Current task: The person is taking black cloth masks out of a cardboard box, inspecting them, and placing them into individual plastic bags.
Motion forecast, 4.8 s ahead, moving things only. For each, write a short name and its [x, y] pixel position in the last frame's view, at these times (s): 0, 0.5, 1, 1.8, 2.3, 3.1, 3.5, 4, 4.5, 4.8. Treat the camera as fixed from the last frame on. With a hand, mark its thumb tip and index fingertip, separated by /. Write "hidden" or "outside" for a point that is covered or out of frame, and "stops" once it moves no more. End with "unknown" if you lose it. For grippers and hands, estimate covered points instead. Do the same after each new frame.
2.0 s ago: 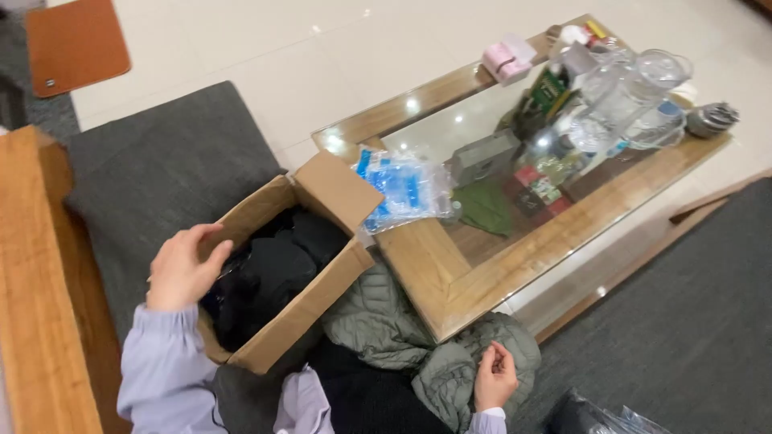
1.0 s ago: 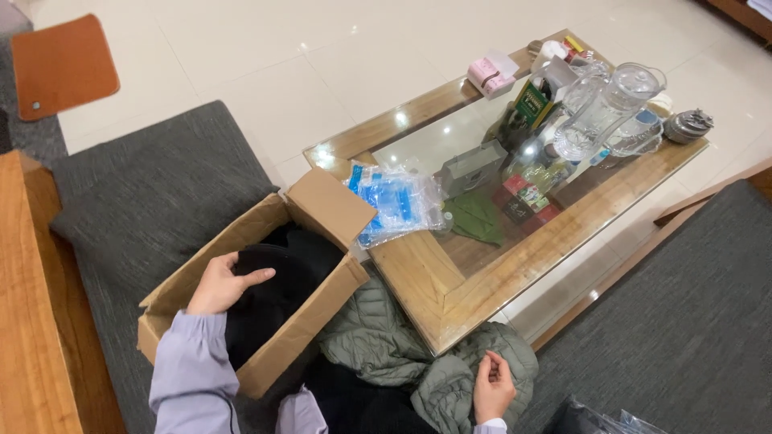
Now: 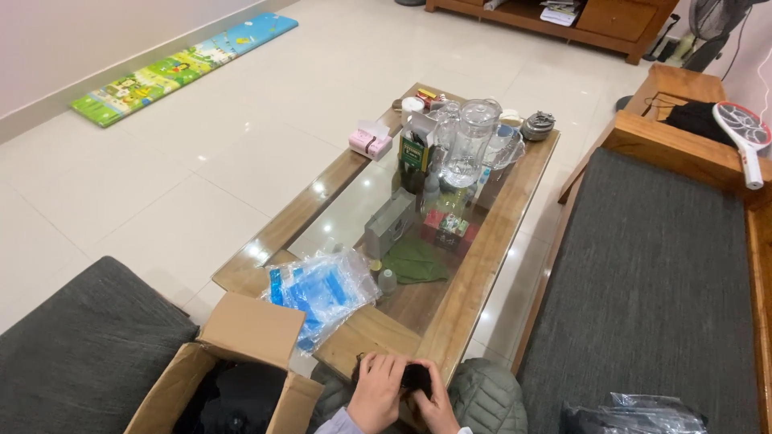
stack of black cloth masks: [413, 377] [414, 355] [387, 394] [376, 404] [362, 399] [366, 400] [365, 401] stops
left hand: [393, 389]/[410, 365] [397, 392]/[369, 367] [400, 404]/[403, 389] [391, 414]/[385, 397] [373, 411]/[372, 394] [376, 408]/[366, 390] [374, 409]/[368, 391] [382, 412]/[377, 398] [385, 416]/[380, 402] [379, 413]/[375, 398]
right hand: [417, 390]/[411, 363] [421, 374]/[427, 358] [409, 407]/[427, 374] [404, 418]/[405, 415] [434, 370]/[437, 381] [425, 377]/[436, 358] [424, 379]/[435, 360] [388, 390]/[394, 365] [390, 389]/[388, 388] [387, 404]/[393, 391]

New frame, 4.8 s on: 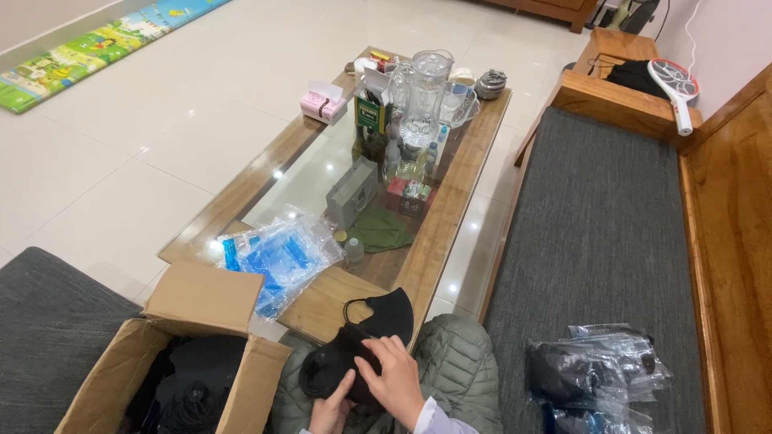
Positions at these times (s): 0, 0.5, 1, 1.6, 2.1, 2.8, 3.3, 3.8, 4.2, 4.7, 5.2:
black cloth mask: [345, 351] [363, 325] [384, 316] [384, 316] [388, 307] [388, 307] [388, 307] hidden hidden hidden hidden
black cloth mask: hidden hidden hidden hidden hidden [339, 357] [360, 330] [385, 315] stops
left hand: [352, 370]/[347, 358] [344, 376]/[342, 359] [337, 369]/[334, 358] [340, 369]/[332, 356] [353, 376]/[341, 361] [350, 372]/[348, 362] [341, 374]/[343, 364] [333, 369]/[338, 365] [338, 371]/[329, 360] [336, 369]/[327, 360] [349, 368]/[341, 363]
right hand: [358, 357]/[363, 345] [381, 336]/[388, 343] [402, 328]/[411, 311] [401, 327]/[407, 307] [365, 338]/[369, 316] [352, 360]/[353, 353] [381, 343]/[385, 339] [403, 328]/[410, 314] [402, 329]/[406, 311] [402, 328]/[407, 310] [374, 332]/[377, 312]

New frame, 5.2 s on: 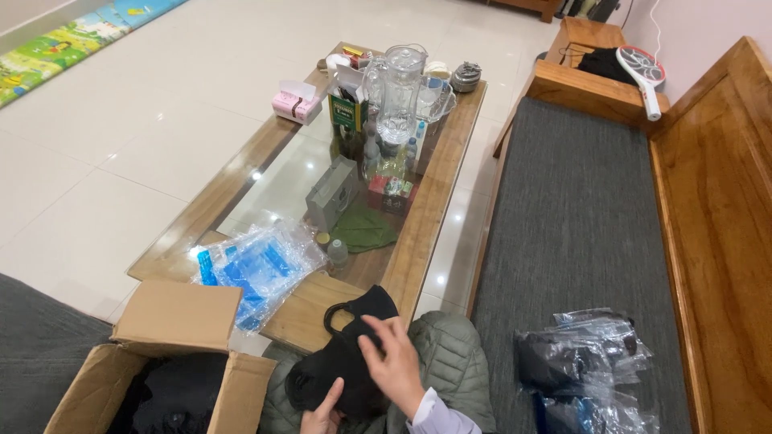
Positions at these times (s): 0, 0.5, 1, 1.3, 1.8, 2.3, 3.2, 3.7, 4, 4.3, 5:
stack of black cloth masks: [327, 375] [327, 384] [320, 380] [319, 379] [311, 380] [316, 379] [326, 377] [326, 386] [325, 386] [314, 379] [311, 378]
black cloth mask: hidden hidden [330, 367] [329, 365] [364, 324] [370, 318] [371, 316] [371, 316] [371, 316] [371, 316] hidden
black cloth mask: hidden hidden hidden hidden hidden hidden hidden hidden hidden [325, 364] [362, 324]
left hand: [339, 377]/[330, 371] [351, 390]/[337, 376] [338, 380]/[336, 371] [338, 385]/[330, 366] [316, 386]/[328, 374] [321, 382]/[330, 379] [340, 406]/[334, 386] [351, 391]/[338, 383] [350, 394]/[339, 380] [333, 379]/[333, 376] [313, 383]/[338, 378]
right hand: [362, 338]/[364, 318] [347, 356]/[344, 348] [342, 375]/[347, 364] [350, 374]/[351, 367] [384, 332]/[386, 330] [389, 328]/[394, 313] [369, 334]/[369, 320] [347, 358]/[344, 349] [339, 360]/[348, 363] [340, 379]/[337, 368] [382, 328]/[387, 324]

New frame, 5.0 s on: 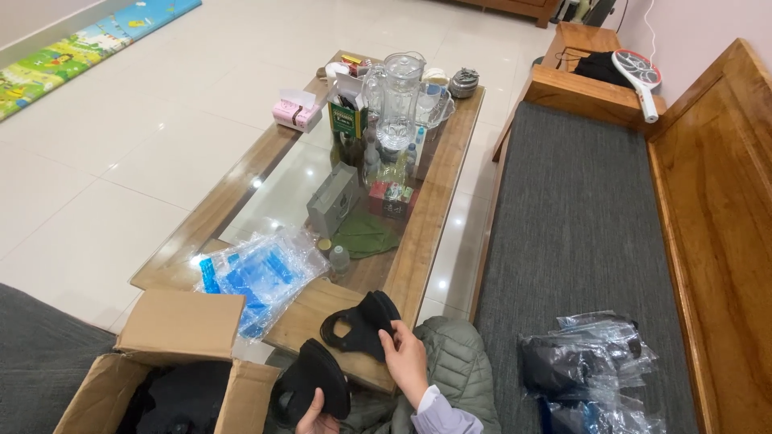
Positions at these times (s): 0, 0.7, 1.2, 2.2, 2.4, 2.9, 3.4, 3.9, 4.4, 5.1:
black cloth mask: hidden hidden hidden hidden [324, 370] [338, 349] [357, 330] [360, 327] [368, 319] [368, 319]
left hand: [314, 387]/[340, 381] [319, 390]/[321, 381] [331, 394]/[326, 382] [347, 419]/[343, 388] [330, 385]/[332, 380] [327, 390]/[326, 371] [314, 389]/[331, 382] [320, 390]/[327, 378] [325, 390]/[321, 374] [342, 392]/[330, 376]
right hand: [382, 331]/[388, 326] [381, 334]/[384, 318] [381, 331]/[384, 315] [335, 373]/[346, 371] [338, 386]/[336, 376] [355, 351]/[357, 354] [375, 335]/[381, 325] [375, 335]/[381, 317] [360, 338]/[360, 326] [336, 365]/[340, 361]

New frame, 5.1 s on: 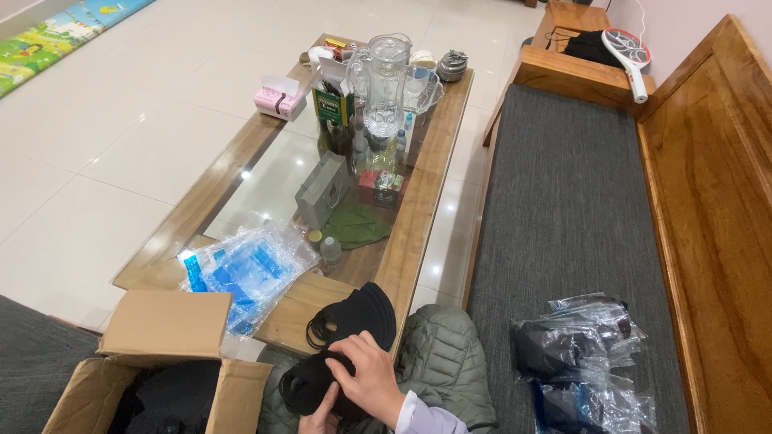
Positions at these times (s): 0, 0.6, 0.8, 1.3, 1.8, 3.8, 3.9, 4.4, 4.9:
black cloth mask: hidden [320, 364] [342, 326] [351, 323] [355, 319] [365, 310] stops
left hand: [337, 384]/[325, 369] [329, 383]/[318, 368] [308, 382]/[321, 371] [314, 385]/[314, 370] [316, 383]/[322, 371] [328, 380]/[320, 361] [332, 380]/[322, 361] [339, 383]/[327, 362] [332, 384]/[317, 363]
right hand: [329, 359]/[333, 355] [340, 351]/[340, 349] [362, 320]/[366, 322] [369, 318]/[374, 317] [369, 323]/[373, 306] [323, 350]/[322, 322] [329, 351]/[328, 326] [326, 365]/[331, 361] [343, 361]/[342, 356]

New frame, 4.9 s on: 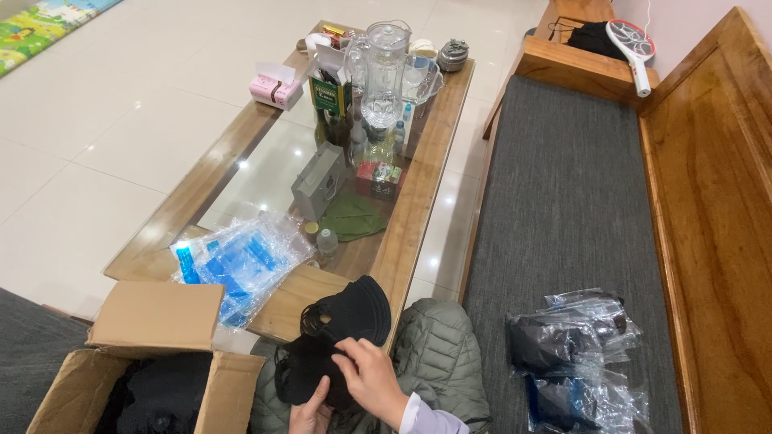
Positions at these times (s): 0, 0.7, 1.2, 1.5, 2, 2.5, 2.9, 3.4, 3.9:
black cloth mask: [317, 360] [347, 316] [353, 308] [353, 308] [353, 308] [353, 308] [353, 308] [353, 308] hidden
black cloth mask: hidden hidden hidden hidden hidden hidden [316, 357] [312, 360] [349, 310]
left hand: [325, 378]/[311, 356] [306, 375]/[319, 366] [315, 374]/[311, 358] [328, 377]/[317, 358] [334, 376]/[323, 364] [340, 393]/[332, 369] [324, 378]/[317, 362] [321, 381]/[312, 359] [315, 379]/[305, 358]
right hand: [336, 355]/[335, 350] [365, 318]/[369, 303] [358, 319]/[359, 305] [321, 349]/[319, 331] [321, 348]/[323, 348] [323, 353]/[324, 352] [333, 377]/[335, 367] [338, 353]/[335, 348] [362, 326]/[373, 302]

